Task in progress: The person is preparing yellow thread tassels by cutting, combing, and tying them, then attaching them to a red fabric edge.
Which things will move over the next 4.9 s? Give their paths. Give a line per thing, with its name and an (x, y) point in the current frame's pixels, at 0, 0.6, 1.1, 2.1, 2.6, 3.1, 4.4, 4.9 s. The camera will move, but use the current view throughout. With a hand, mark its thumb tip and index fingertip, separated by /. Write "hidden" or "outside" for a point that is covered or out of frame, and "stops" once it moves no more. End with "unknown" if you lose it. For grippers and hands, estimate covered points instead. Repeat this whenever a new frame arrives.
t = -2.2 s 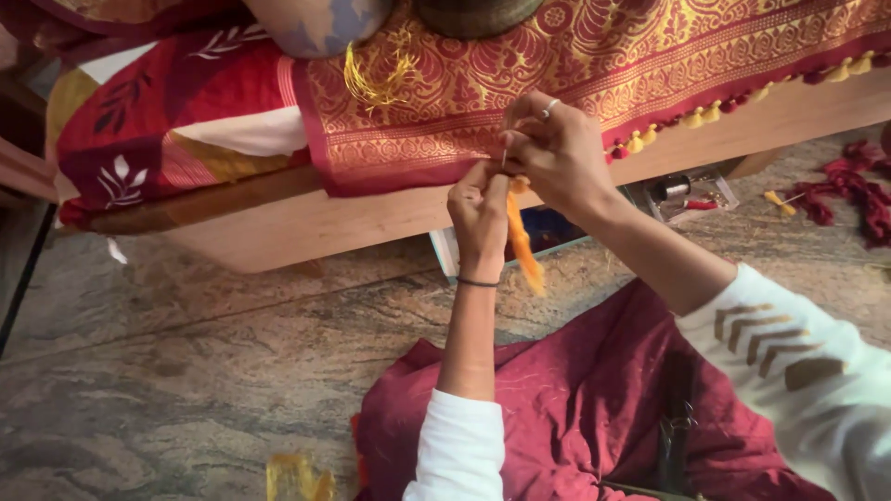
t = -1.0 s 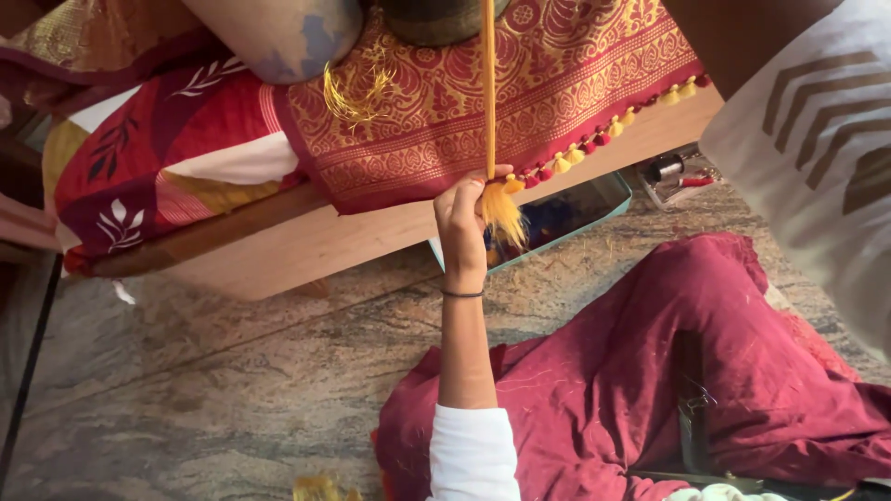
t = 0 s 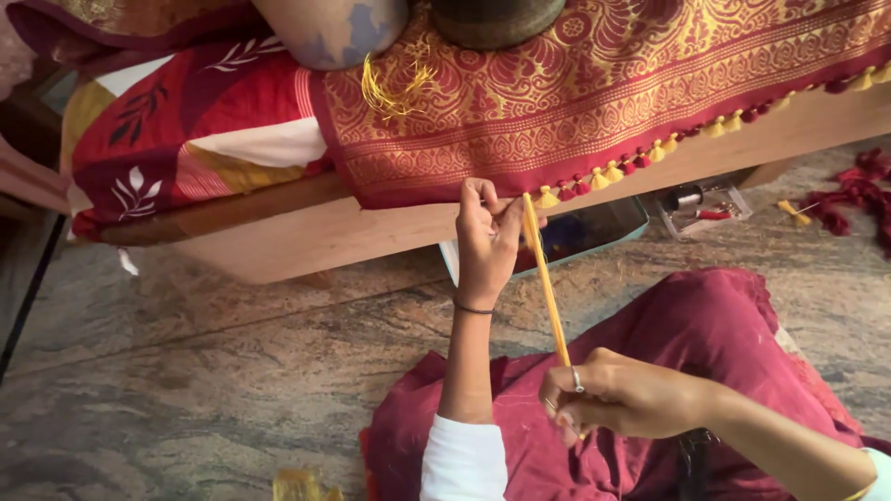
yellow-orange thread bundle: (546, 283) (530, 269) (519, 207) (514, 218) (526, 244) (509, 229) (522, 245) (510, 230)
dark brown comb: (695, 452) (695, 452) (695, 452) (683, 431) (628, 390) (584, 234) (559, 233) (621, 243)
left hand: (522, 196)/(496, 202) (516, 196)/(495, 207) (511, 198)/(495, 204) (507, 183)/(526, 190) (499, 178)/(516, 183) (503, 181)/(519, 183) stops
right hand: (557, 417)/(563, 419) (535, 362)/(535, 360) (515, 190)/(512, 192) (660, 405)/(705, 397) (633, 345)/(634, 330) (587, 229)/(578, 199) (597, 215)/(556, 200) (605, 230)/(583, 219)

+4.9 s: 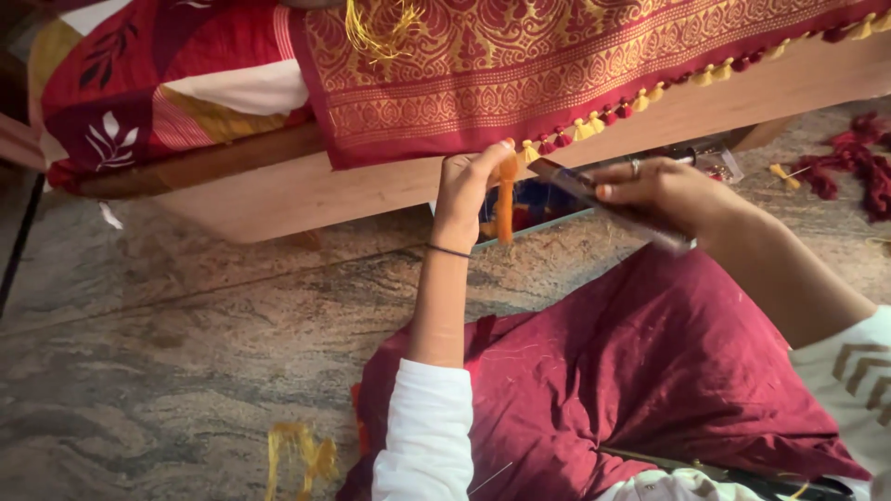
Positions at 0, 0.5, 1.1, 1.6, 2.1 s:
yellow-orange thread bundle: (505, 198) (517, 205) (517, 215) (515, 201) (518, 223)
dark brown comb: (610, 203) (609, 194) (595, 396) stops
left hand: (503, 147)/(518, 154) (506, 151)/(521, 164) (520, 177)/(531, 178) (488, 160)/(499, 159) (513, 163)/(524, 168)
right hand: (600, 200)/(579, 189) (591, 183)/(570, 182) (551, 216)/(539, 207) (519, 170)/(506, 178) (522, 181)/(507, 186)

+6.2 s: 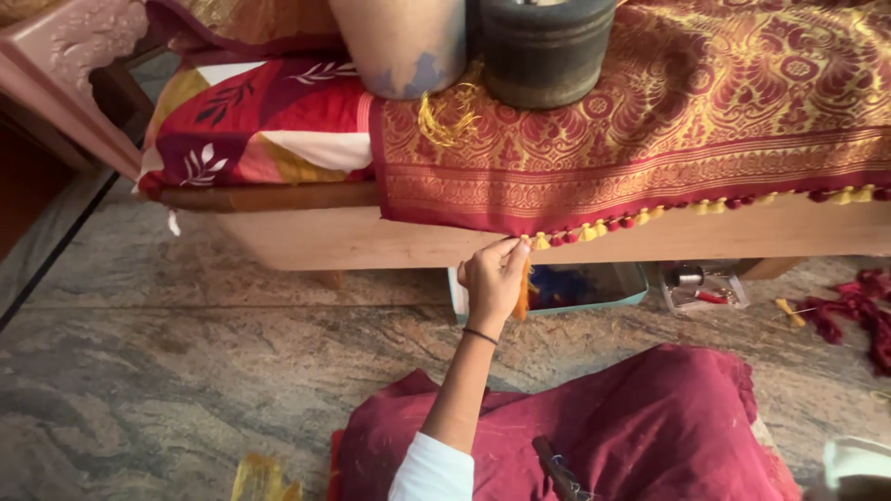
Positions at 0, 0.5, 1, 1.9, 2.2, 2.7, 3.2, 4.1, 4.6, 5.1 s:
yellow-orange thread bundle: (523, 285) (528, 297) (527, 289) (528, 287) (531, 251) (530, 255) (531, 289) (530, 244) stops
left hand: (527, 242)/(523, 242) (533, 251)/(530, 251) (532, 245)/(527, 246) (526, 251)/(534, 257) (533, 250)/(535, 252) (533, 247)/(531, 246) (530, 253)/(540, 252) (530, 247)/(530, 244) stops

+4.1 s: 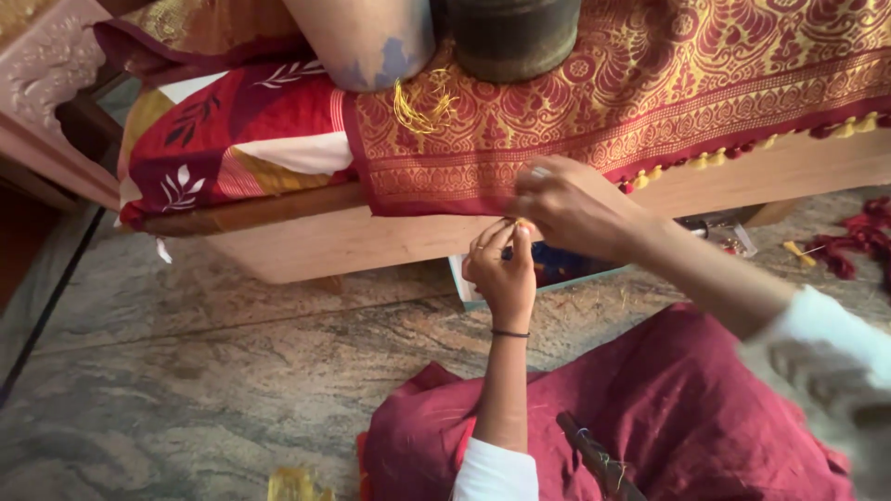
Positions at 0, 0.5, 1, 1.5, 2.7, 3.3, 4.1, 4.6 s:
yellow-orange thread bundle: (523, 227) (521, 225) (521, 228) hidden (517, 272) (514, 245) (523, 271) (532, 279)
right hand: (529, 220)/(516, 211) (534, 218)/(529, 208) (563, 233)/(553, 224) (503, 222)/(495, 213) (525, 244)/(522, 228) (534, 234)/(523, 222) (542, 225)/(536, 223) (533, 212)/(529, 218)

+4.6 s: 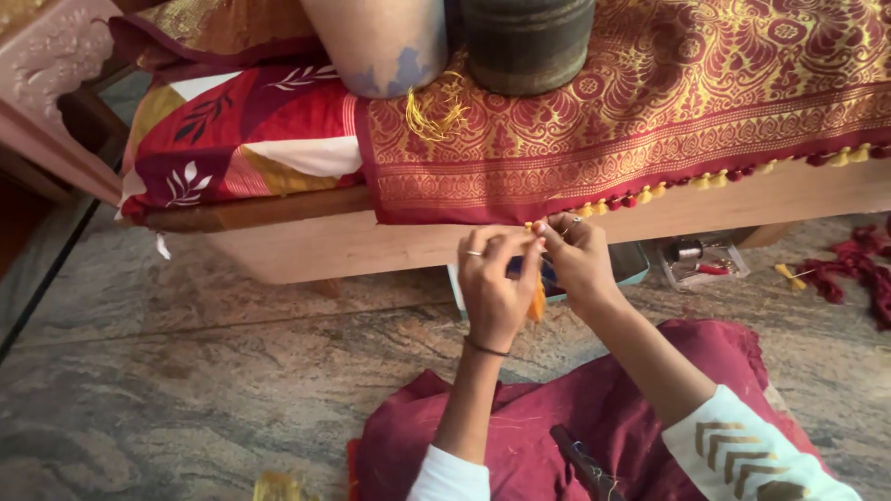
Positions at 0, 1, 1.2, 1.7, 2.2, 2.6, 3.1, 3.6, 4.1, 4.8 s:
yellow-orange thread bundle: (537, 289) (542, 271) (544, 277) (534, 272) (542, 270) (539, 268) (539, 268) (539, 268) (539, 268) (557, 274)
left hand: (535, 237)/(526, 229) (534, 225)/(528, 224) (537, 225)/(530, 225) (519, 221)/(511, 226) (538, 230)/(535, 226) (526, 226)/(522, 225) (519, 228)/(516, 227) (510, 214)/(511, 215) (532, 206)/(529, 233) (532, 242)/(515, 243)
right hand: (540, 223)/(536, 229) (543, 229)/(544, 220) (540, 234)/(542, 226) (548, 237)/(552, 235) (555, 226)/(555, 223) (542, 226)/(541, 213) (544, 234)/(545, 228) (561, 215)/(563, 212) (550, 215)/(554, 211) outside

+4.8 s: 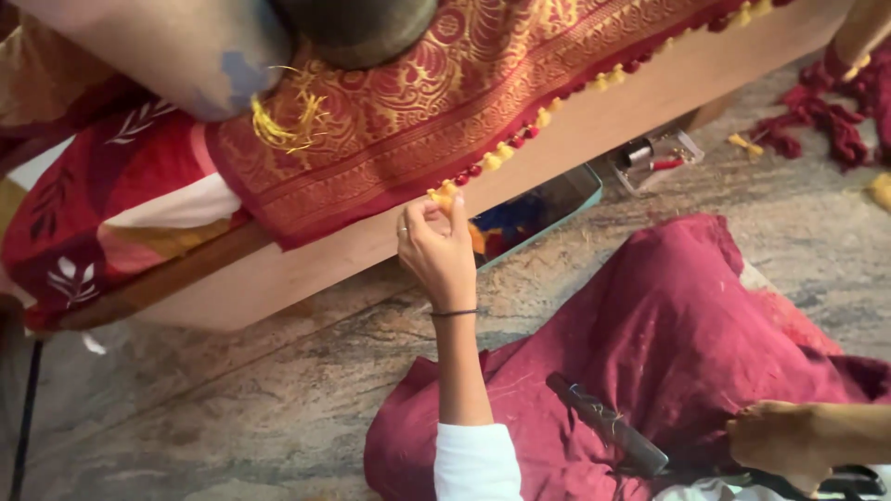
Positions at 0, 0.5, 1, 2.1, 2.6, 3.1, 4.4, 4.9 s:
yellow-orange thread bundle: (471, 232) (475, 230) (475, 230) (475, 230) (447, 218) (456, 253) (448, 243) (457, 259)
black-handled scissors: (752, 476) hidden hidden (589, 261) (621, 221) (611, 174) (580, 180) (579, 185)
left hand: (450, 199)/(435, 206) (429, 213)/(432, 212) (449, 223)/(452, 218) (430, 218)/(431, 222) (432, 196)/(440, 196) (442, 201)/(460, 199) (448, 217)/(464, 211) (446, 215)/(464, 211)

